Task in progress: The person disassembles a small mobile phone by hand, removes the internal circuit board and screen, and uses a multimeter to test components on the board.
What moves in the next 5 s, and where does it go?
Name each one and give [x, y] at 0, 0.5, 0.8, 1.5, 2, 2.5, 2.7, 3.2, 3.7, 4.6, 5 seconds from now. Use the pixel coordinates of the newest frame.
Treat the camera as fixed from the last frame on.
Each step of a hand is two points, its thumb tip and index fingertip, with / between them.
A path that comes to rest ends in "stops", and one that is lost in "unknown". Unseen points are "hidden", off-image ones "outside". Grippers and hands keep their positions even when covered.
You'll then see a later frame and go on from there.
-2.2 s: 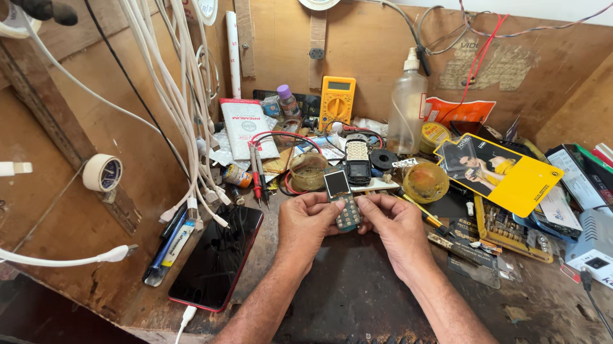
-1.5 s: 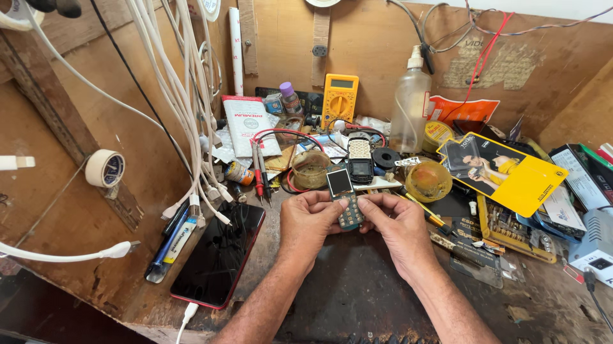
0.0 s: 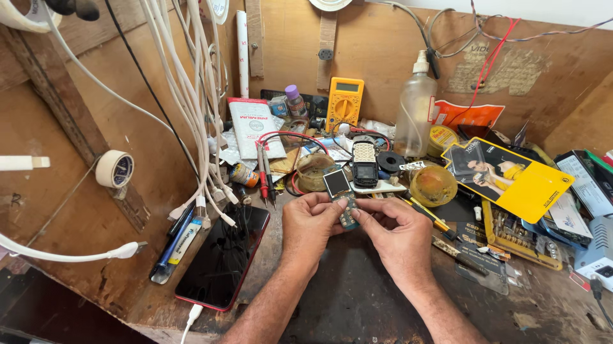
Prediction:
phone circuit board with screen: [343, 199] [344, 200] [345, 201] [345, 201] [343, 206] [345, 213] [344, 212] [341, 211] [342, 210] [338, 209] [337, 209]
left hand: [343, 200]/[342, 200] [345, 200]/[343, 199] [344, 201]/[343, 200] [346, 202]/[342, 201] [339, 203]/[336, 204] [335, 207]/[332, 200] [332, 217]/[330, 200] [333, 210]/[326, 199] [335, 213]/[323, 199] [332, 212]/[314, 196] [331, 211]/[313, 196]
right hand: [356, 213]/[359, 201] [361, 210]/[358, 208] [361, 211]/[360, 208] [358, 209]/[358, 210] [357, 212]/[360, 215] [355, 217]/[360, 218] [354, 217]/[358, 215] [349, 221]/[352, 216] [349, 225]/[350, 219] [347, 220]/[349, 214] [344, 223]/[347, 217]

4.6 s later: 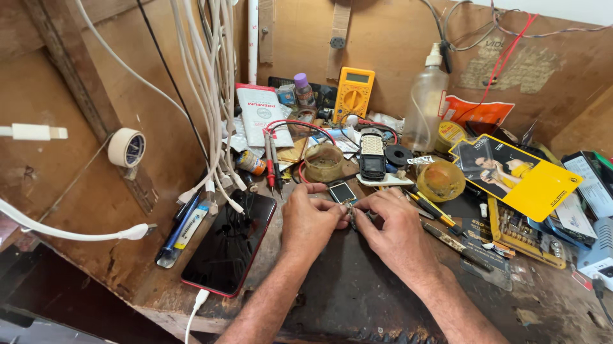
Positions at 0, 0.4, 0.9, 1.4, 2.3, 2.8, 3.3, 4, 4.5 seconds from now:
right hand: [357, 214]/[359, 208] [353, 216]/[357, 210] [353, 216]/[359, 210] [371, 206]/[372, 209] [366, 203]/[370, 204] stops

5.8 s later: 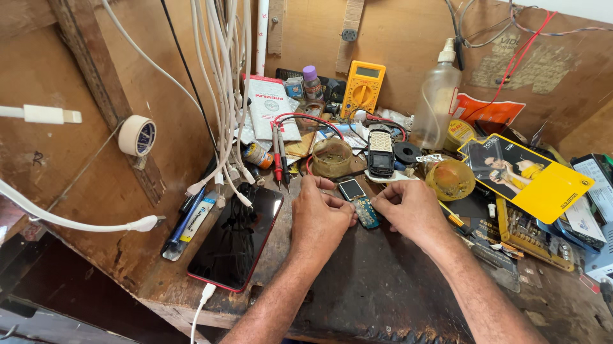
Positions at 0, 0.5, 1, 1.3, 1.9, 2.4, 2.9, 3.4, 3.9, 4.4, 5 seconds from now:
left hand: [349, 204]/[330, 186] [349, 205]/[330, 187] [348, 204]/[330, 187] [348, 204]/[330, 186] [349, 204]/[331, 186] [356, 201]/[332, 186] [354, 207]/[337, 189] [354, 207]/[337, 190] [358, 215]/[360, 199] [355, 232]/[365, 208] [356, 229]/[360, 196]
right hand: [376, 201]/[381, 204] [375, 202]/[380, 205] [376, 201]/[381, 204] [375, 201]/[380, 205] [381, 195]/[383, 202] [388, 196]/[388, 202] [393, 208]/[389, 196] [394, 229]/[368, 201] [391, 230]/[372, 201] [388, 227]/[376, 197] [390, 229]/[378, 195]

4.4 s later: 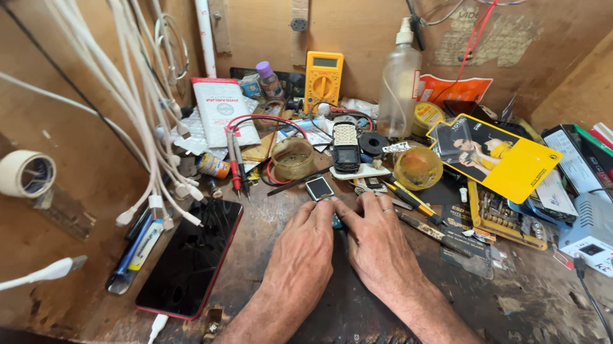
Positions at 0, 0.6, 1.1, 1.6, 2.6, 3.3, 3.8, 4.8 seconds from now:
phone circuit board with screen: [326, 199] [326, 198] [326, 198] [326, 196] [326, 204] [328, 208] [331, 206] [340, 194]
left hand: [317, 239]/[325, 212] [319, 235]/[320, 199] [316, 238]/[318, 202] [317, 238]/[321, 203] [309, 236]/[317, 199] [303, 220]/[298, 201] [314, 212]/[298, 194] [340, 203]/[340, 192]
right hand: [351, 229]/[336, 199] [354, 231]/[339, 197] [357, 234]/[343, 210] [356, 232]/[342, 191] [356, 226]/[358, 197] [324, 229]/[348, 217] [331, 225]/[353, 218] [351, 204]/[351, 206]

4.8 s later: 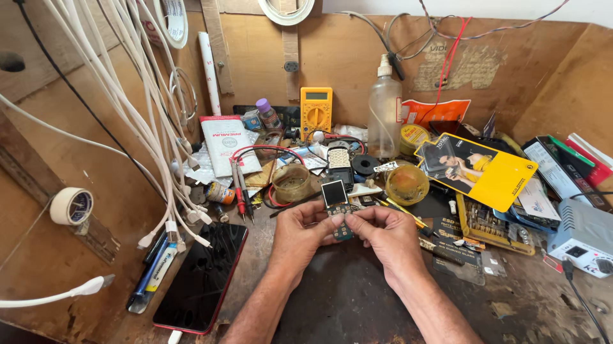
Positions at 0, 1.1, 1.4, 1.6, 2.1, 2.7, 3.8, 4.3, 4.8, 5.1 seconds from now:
phone circuit board with screen: [338, 209] [335, 208] [336, 208] [333, 207] [336, 209] [340, 212] [339, 211] [341, 210] [325, 199] [324, 201]
left hand: [338, 218]/[338, 208] [335, 218]/[336, 213] [335, 217]/[335, 212] [334, 217]/[335, 211] [336, 219]/[336, 214] [340, 221]/[340, 218] [339, 221]/[339, 216] [339, 218]/[333, 202] [334, 209]/[332, 199] [329, 203]/[327, 193]
right hand: [350, 218]/[350, 220] [349, 226]/[347, 220] [348, 228]/[345, 222] [352, 223]/[346, 217] [351, 224]/[346, 220] [353, 221]/[349, 217] [354, 222]/[349, 215] [354, 221]/[351, 213] [338, 229]/[338, 215] [371, 210]/[372, 205]

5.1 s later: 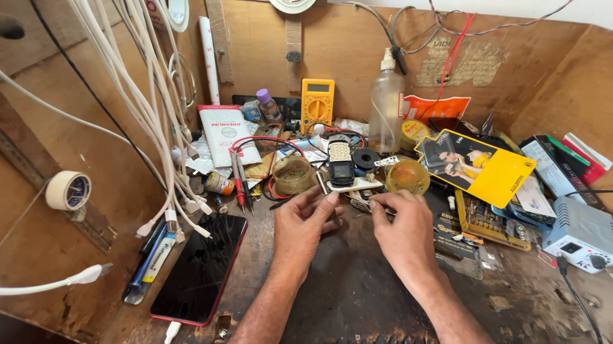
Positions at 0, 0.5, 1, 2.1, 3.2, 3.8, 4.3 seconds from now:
flat white phone body: [358, 184] [353, 177] [348, 174] [366, 180] stops
left hand: [332, 196]/[329, 187] [333, 195]/[326, 185] [321, 194]/[325, 184] [331, 199]/[330, 179] [340, 208]/[335, 181] stops
right hand: [374, 204]/[374, 199] [369, 198]/[363, 184] [360, 203]/[359, 183] [358, 197]/[356, 182] [345, 214]/[345, 188] stops

